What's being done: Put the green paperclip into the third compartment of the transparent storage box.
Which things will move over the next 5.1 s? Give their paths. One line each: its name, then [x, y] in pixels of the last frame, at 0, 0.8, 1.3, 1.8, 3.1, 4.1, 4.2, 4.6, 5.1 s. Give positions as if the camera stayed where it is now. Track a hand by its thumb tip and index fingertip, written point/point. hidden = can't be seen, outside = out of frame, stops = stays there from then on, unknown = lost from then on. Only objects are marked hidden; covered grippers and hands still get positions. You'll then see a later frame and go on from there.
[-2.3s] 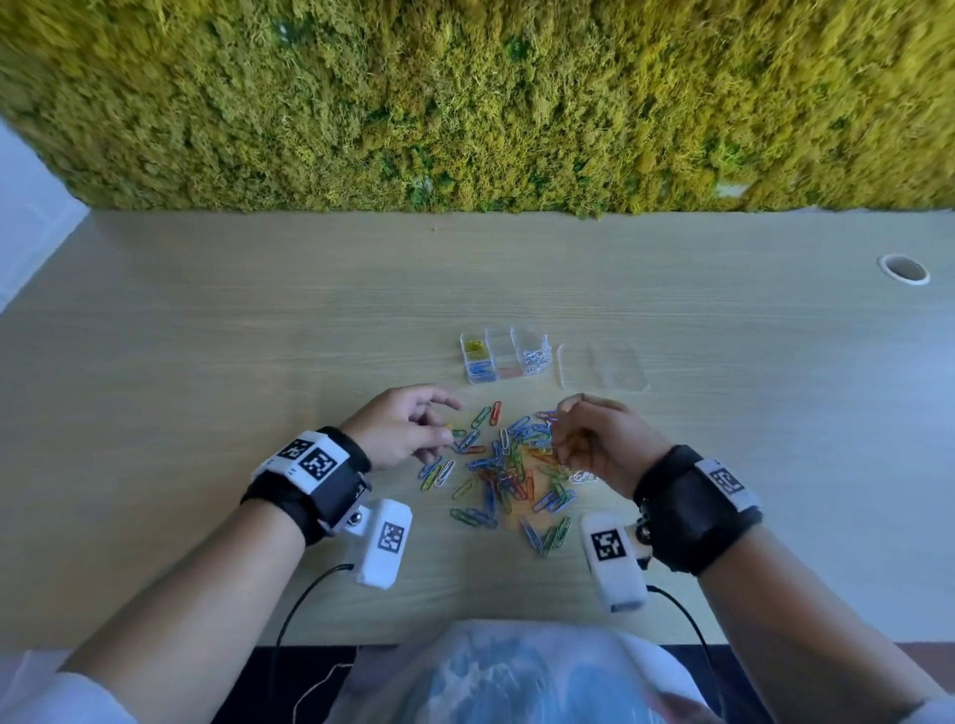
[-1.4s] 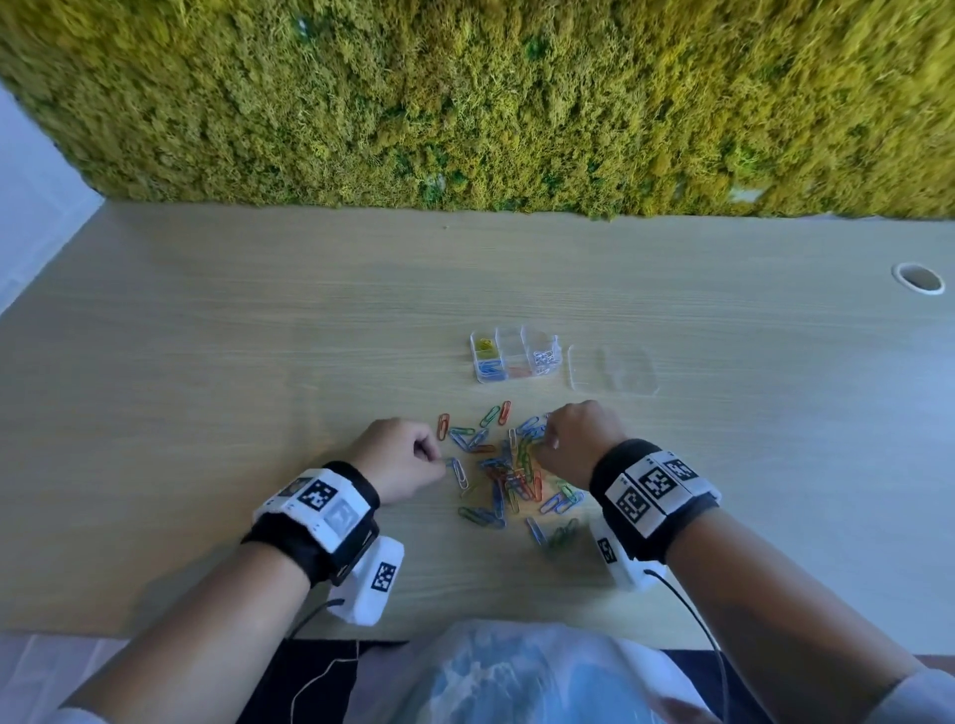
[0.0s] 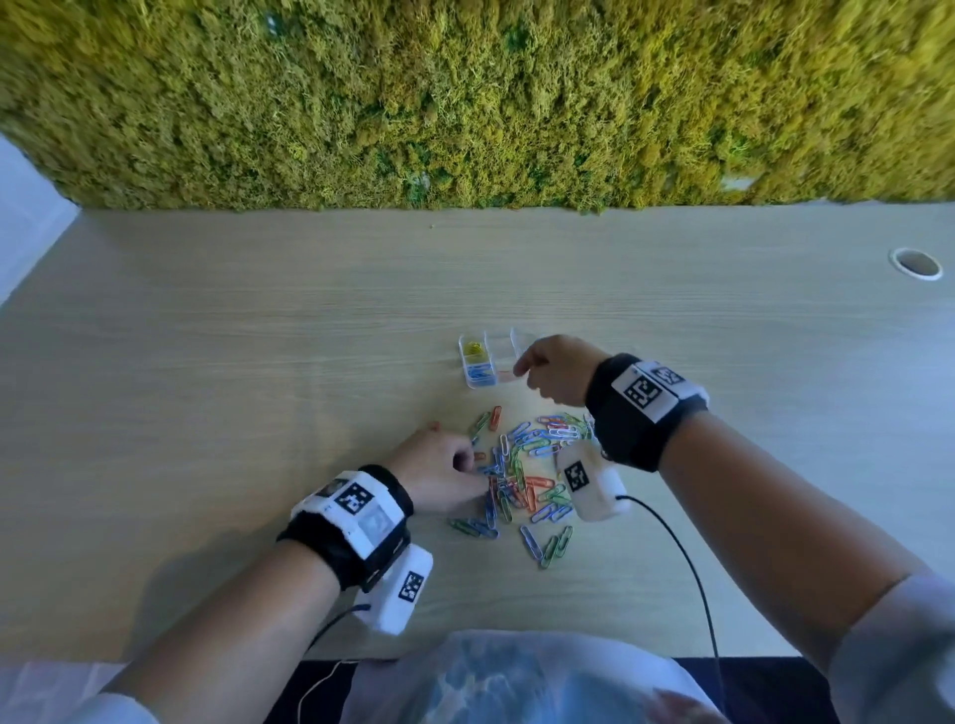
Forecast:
left hand: [481, 478]/[466, 479] [446, 344]/[461, 339] [463, 335]/[494, 332] [443, 354]/[477, 347] [446, 440]/[446, 434] [435, 411]/[451, 417] [432, 412]/[450, 417] [449, 413]/[453, 420] [524, 419]/[524, 436]
right hand: [533, 368]/[509, 377] [507, 308]/[484, 314] [556, 338]/[540, 338] [556, 357]/[541, 357] [574, 412]/[577, 418] [576, 403]/[571, 400] [571, 402]/[568, 403] [579, 422]/[575, 429] [580, 463]/[585, 468]

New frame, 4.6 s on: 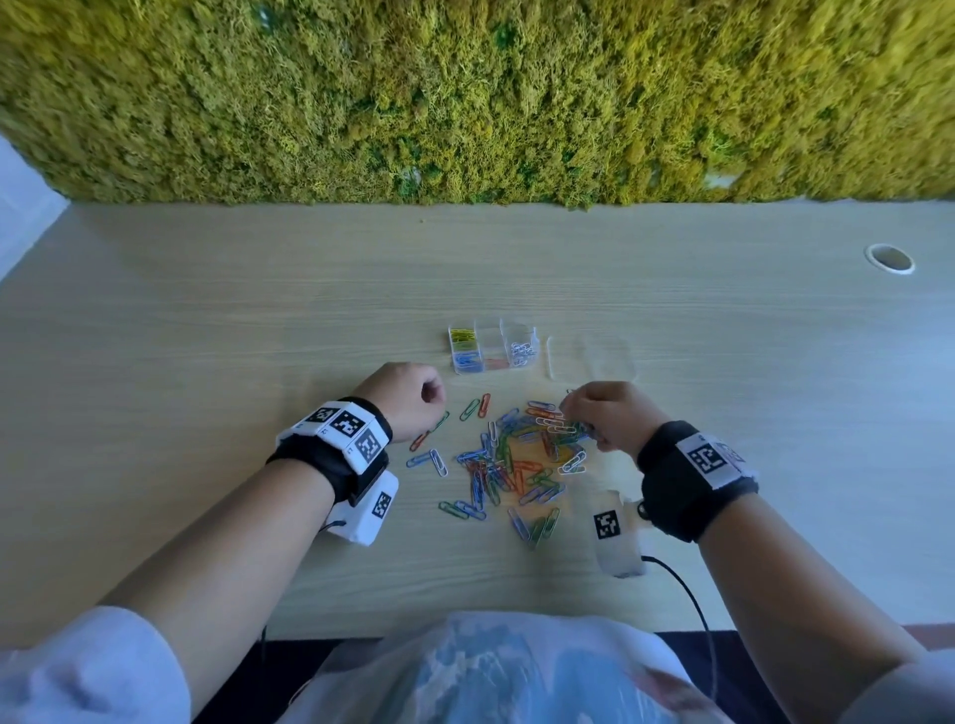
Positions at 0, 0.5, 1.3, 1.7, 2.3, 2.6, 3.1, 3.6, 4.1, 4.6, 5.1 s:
yellow paperclip: hidden hidden [639, 435] [631, 450] hidden hidden hidden hidden [460, 305] hidden hidden
left hand: [439, 399]/[443, 406] [512, 404]/[512, 420] [553, 452]/[554, 454] [482, 373]/[487, 366] [493, 401]/[497, 412] [457, 370]/[470, 370] [451, 315]/[481, 312] [436, 328]/[455, 324] [400, 392]/[414, 378] [411, 409]/[416, 395] [446, 413]/[433, 396]
right hand: [565, 407]/[562, 414] [567, 447]/[571, 452] [628, 413]/[625, 407] [623, 430]/[610, 424] [545, 426]/[561, 427] [543, 430]/[575, 444] [551, 432]/[569, 443] [549, 359]/[567, 380] [468, 300]/[463, 318] [483, 318]/[456, 331] [471, 402]/[457, 413]

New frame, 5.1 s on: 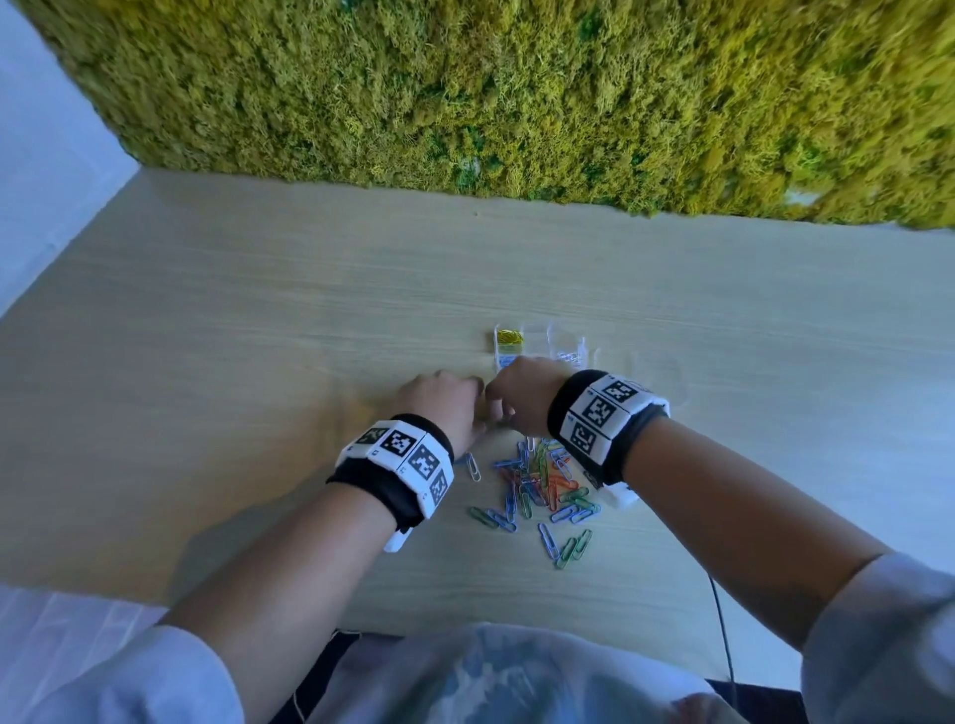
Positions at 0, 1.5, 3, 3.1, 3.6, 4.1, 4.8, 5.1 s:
green paperclip: [482, 517] [482, 517] [477, 505] [479, 500] hidden hidden [525, 424] hidden
left hand: [484, 417]/[473, 397] [468, 455]/[479, 462] [467, 515]/[470, 514] [473, 507]/[466, 500] [503, 485]/[510, 475] [577, 531]/[562, 525] [519, 421]/[553, 408] [531, 360]/[554, 348]
right hand: [511, 409]/[495, 418] [605, 434]/[603, 422] [613, 436]/[618, 441] [619, 435]/[623, 443] [641, 430]/[648, 413] [590, 547]/[580, 536] [638, 400]/[637, 415] [594, 320]/[586, 324]

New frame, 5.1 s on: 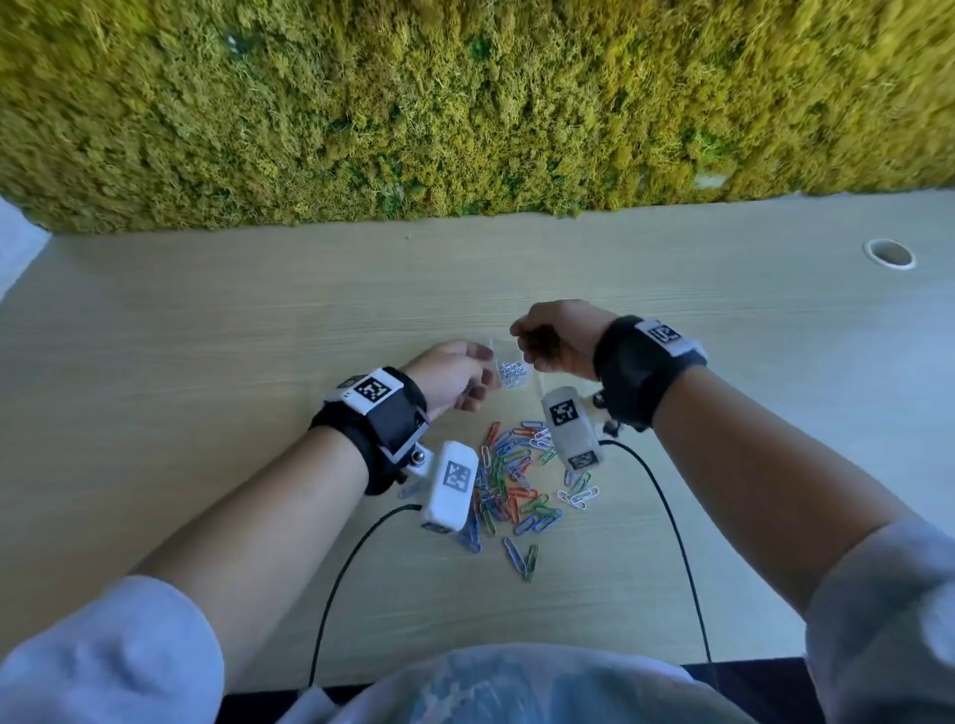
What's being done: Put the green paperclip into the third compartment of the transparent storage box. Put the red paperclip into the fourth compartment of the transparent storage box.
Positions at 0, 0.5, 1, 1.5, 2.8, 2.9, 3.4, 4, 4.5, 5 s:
left hand: [473, 377]/[493, 361] [470, 282]/[484, 312] [442, 327]/[456, 338] [469, 425]/[471, 427] [459, 485]/[459, 490] [463, 493]/[461, 488] [460, 487]/[458, 492] [391, 427]/[402, 422] [407, 439]/[399, 447] [393, 447]/[404, 455]
right hand: [527, 329]/[517, 334] [501, 323]/[496, 322] [488, 328]/[473, 322] [514, 379]/[503, 382] [508, 401]/[516, 409] [501, 419]/[499, 423] [502, 435]/[504, 436] [510, 402]/[493, 397] [434, 453]/[436, 465] [407, 486]/[427, 480]

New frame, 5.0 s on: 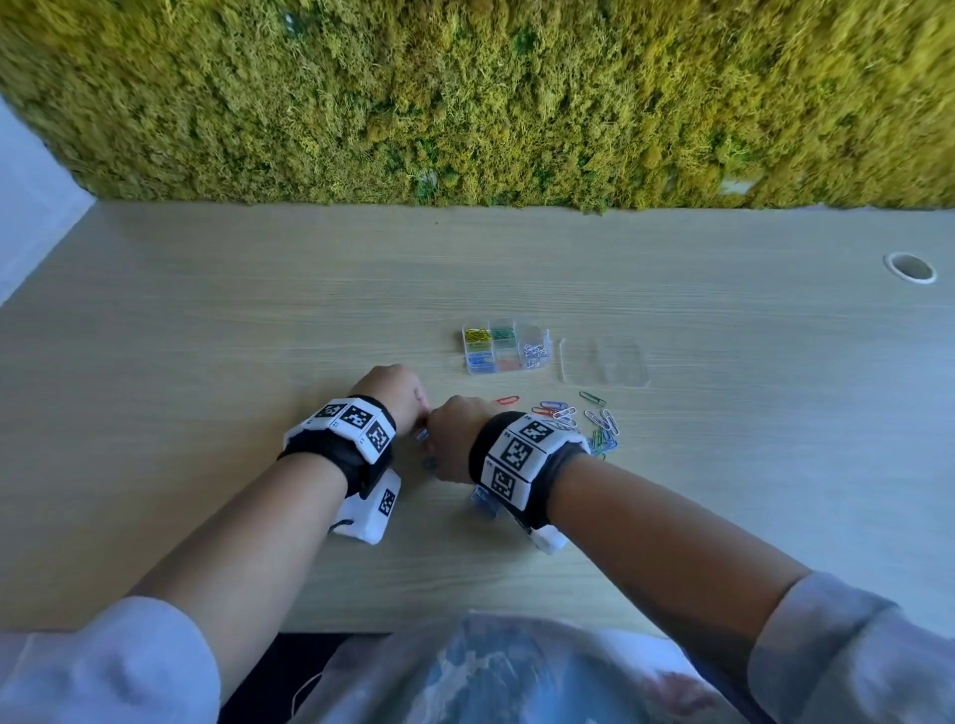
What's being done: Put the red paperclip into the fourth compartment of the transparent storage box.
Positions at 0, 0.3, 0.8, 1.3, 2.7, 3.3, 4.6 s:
green paperclip: [592, 399] [592, 399] [592, 399] [592, 399] [592, 399] hidden [625, 393]
left hand: [417, 415]/[426, 425] [416, 388]/[414, 390] [436, 409]/[455, 408] [477, 319]/[492, 321] [478, 365]/[478, 370] [462, 407]/[457, 406] [520, 392]/[524, 381]
right hand: [429, 453]/[448, 449] [460, 404]/[472, 423] [523, 366]/[518, 372] [531, 316]/[520, 321] [598, 376]/[595, 387] [594, 383]/[579, 379] [627, 403]/[620, 382]

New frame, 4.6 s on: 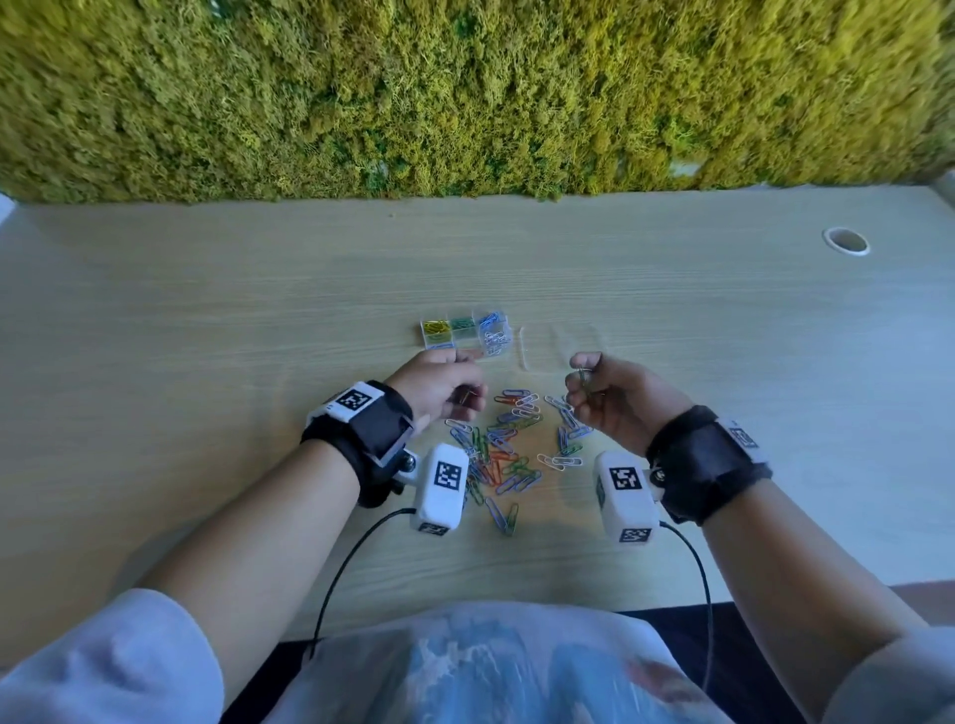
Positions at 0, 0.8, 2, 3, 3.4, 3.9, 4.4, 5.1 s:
left hand: [479, 381]/[483, 371] [470, 444]/[471, 441] [461, 393]/[470, 386] [445, 308]/[471, 310] [451, 315]/[474, 312] [477, 407]/[480, 408] [485, 434]/[482, 435] [474, 425]/[473, 422]
right hand: [585, 386]/[576, 365] [535, 417]/[540, 415] [521, 354]/[507, 367] [509, 299]/[497, 303] [528, 327]/[513, 328] [508, 395]/[509, 403] [500, 412]/[512, 420] [522, 427]/[531, 424]

